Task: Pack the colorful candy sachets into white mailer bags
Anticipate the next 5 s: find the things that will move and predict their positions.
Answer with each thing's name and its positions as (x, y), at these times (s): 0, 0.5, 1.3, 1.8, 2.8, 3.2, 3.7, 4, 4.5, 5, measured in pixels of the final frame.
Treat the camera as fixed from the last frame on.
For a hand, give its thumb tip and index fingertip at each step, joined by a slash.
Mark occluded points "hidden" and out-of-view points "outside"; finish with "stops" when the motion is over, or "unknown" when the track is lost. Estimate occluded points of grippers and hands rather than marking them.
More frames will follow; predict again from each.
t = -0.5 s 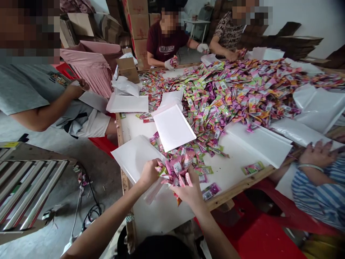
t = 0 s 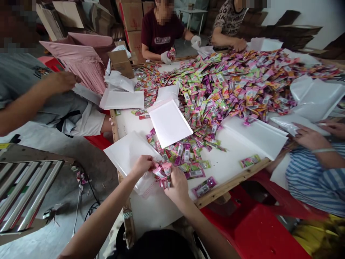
white bubble mailer bag: (130, 157) (115, 158) (137, 142) (127, 153) (141, 170) (142, 174) (141, 174) (141, 174) (149, 176) (150, 196)
bunch of colorful candy sachets: (163, 173) (155, 171) (157, 172) (159, 169) (148, 217) (154, 224) (149, 229) (146, 232) (152, 243) (153, 231)
left hand: (156, 164)/(153, 163) (151, 161)/(147, 163) (160, 173)/(159, 168) (150, 180)/(147, 189) (152, 201)/(147, 187) (150, 209)/(148, 199) (152, 205)/(147, 196) (149, 203)/(148, 202) (144, 225)/(145, 223) (129, 257)/outside
right hand: (166, 178)/(167, 167) (160, 175)/(161, 166) (157, 175)/(158, 168) (158, 177)/(159, 168) (144, 225)/(155, 190) (162, 210)/(159, 197) (159, 214)/(157, 197) (157, 215)/(157, 197) (168, 217)/(171, 220) (174, 242)/(178, 256)

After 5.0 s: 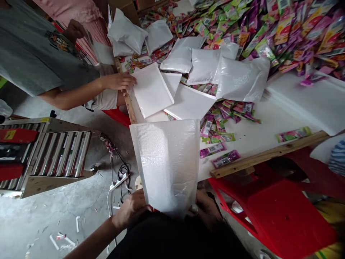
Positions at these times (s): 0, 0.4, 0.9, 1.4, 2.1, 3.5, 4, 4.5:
white bubble mailer bag: (167, 164) (172, 148) (227, 207) (237, 216) (248, 253) (199, 178) (193, 178) (190, 164)
bunch of colorful candy sachets: (172, 192) (173, 184) (221, 191) (228, 206) (227, 219) hidden hidden hidden
clear adhesive backing strip: hidden hidden hidden hidden hidden (217, 132) (229, 135) hidden
left hand: (152, 206)/(152, 215) (152, 178)/(147, 193) (162, 174)/(143, 215) (189, 194)/(163, 224) (136, 151)/(154, 170) (183, 150)/(179, 136) (191, 148)/(190, 142) (185, 153)/(183, 149)
right hand: (190, 201)/(194, 211) (194, 187)/(201, 196) (334, 206)/(306, 209) (334, 193)/(305, 196) unknown

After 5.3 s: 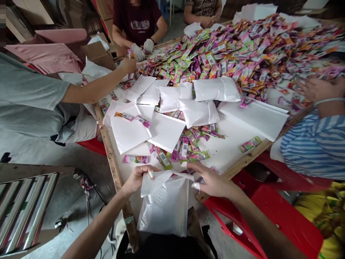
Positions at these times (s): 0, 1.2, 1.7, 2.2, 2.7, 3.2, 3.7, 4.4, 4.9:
white bubble mailer bag: (164, 203) (171, 178) (177, 216) (169, 189) (166, 204) (156, 198) (160, 118) (166, 78) (166, 78)
left hand: (157, 179)/(154, 178) (140, 203)/(156, 188) (133, 220)/(148, 188) (161, 169)/(161, 166) (158, 182)/(155, 181) (152, 182)/(156, 173) (144, 111)/(145, 112) (171, 175)/(176, 172) (158, 167)/(159, 164)
right hand: (192, 182)/(182, 169) (205, 189)/(215, 192) unknown

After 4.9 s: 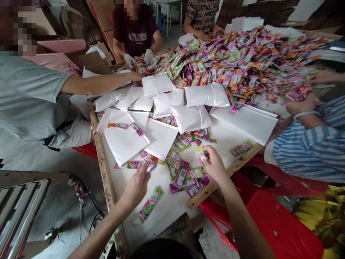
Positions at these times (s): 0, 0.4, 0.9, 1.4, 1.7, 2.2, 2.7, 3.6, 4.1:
bunch of colorful candy sachets: (148, 165) (140, 169) (151, 201) (158, 164) (163, 160) (139, 170) (144, 168) (134, 164) (134, 168)
bunch of colorful candy sachets: (202, 155) (182, 171) (171, 167) (203, 140) (188, 142) (201, 153) (201, 153) (169, 177) (183, 174)
left hand: (149, 173)/(150, 170) (141, 175)/(140, 173) (142, 206)/(148, 201) (151, 167)/(157, 161) (158, 164)/(164, 160) (141, 178)/(141, 169) (147, 171)/(144, 170) (143, 164)/(140, 175) (143, 168)/(140, 175)
right hand: (200, 158)/(197, 153) (189, 173)/(182, 171) (177, 170)/(173, 165) (199, 146)/(200, 139) (193, 151)/(188, 143) (198, 159)/(196, 153) (200, 157)/(198, 153) (176, 185)/(169, 180) (176, 181)/(176, 179)

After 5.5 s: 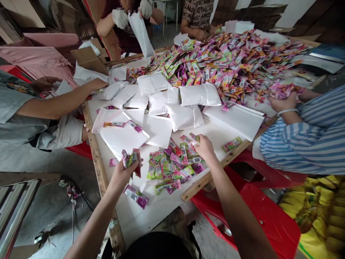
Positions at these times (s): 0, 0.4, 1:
bunch of colorful candy sachets: (131, 159) (124, 161) (161, 169)
bunch of colorful candy sachets: (194, 141) (209, 137) (183, 147)
left hand: (139, 161)/(138, 159) (138, 165)/(135, 168) (159, 173)/(158, 163)
right hand: (196, 143)/(196, 139) (203, 139)/(203, 134) (186, 149)/(186, 148)

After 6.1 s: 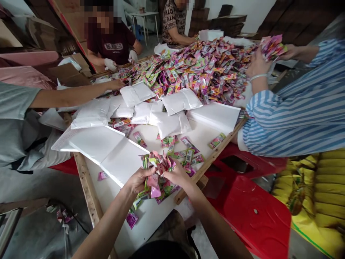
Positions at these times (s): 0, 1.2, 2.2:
bunch of colorful candy sachets: (149, 171) (144, 140) (115, 114)
bunch of colorful candy sachets: (163, 164) (203, 135) (130, 130)
left hand: (159, 169)/(161, 163) (158, 145)/(155, 146) (119, 118)/(114, 116)
right hand: (161, 171)/(158, 166) (193, 139)/(194, 134) (137, 132)/(133, 128)

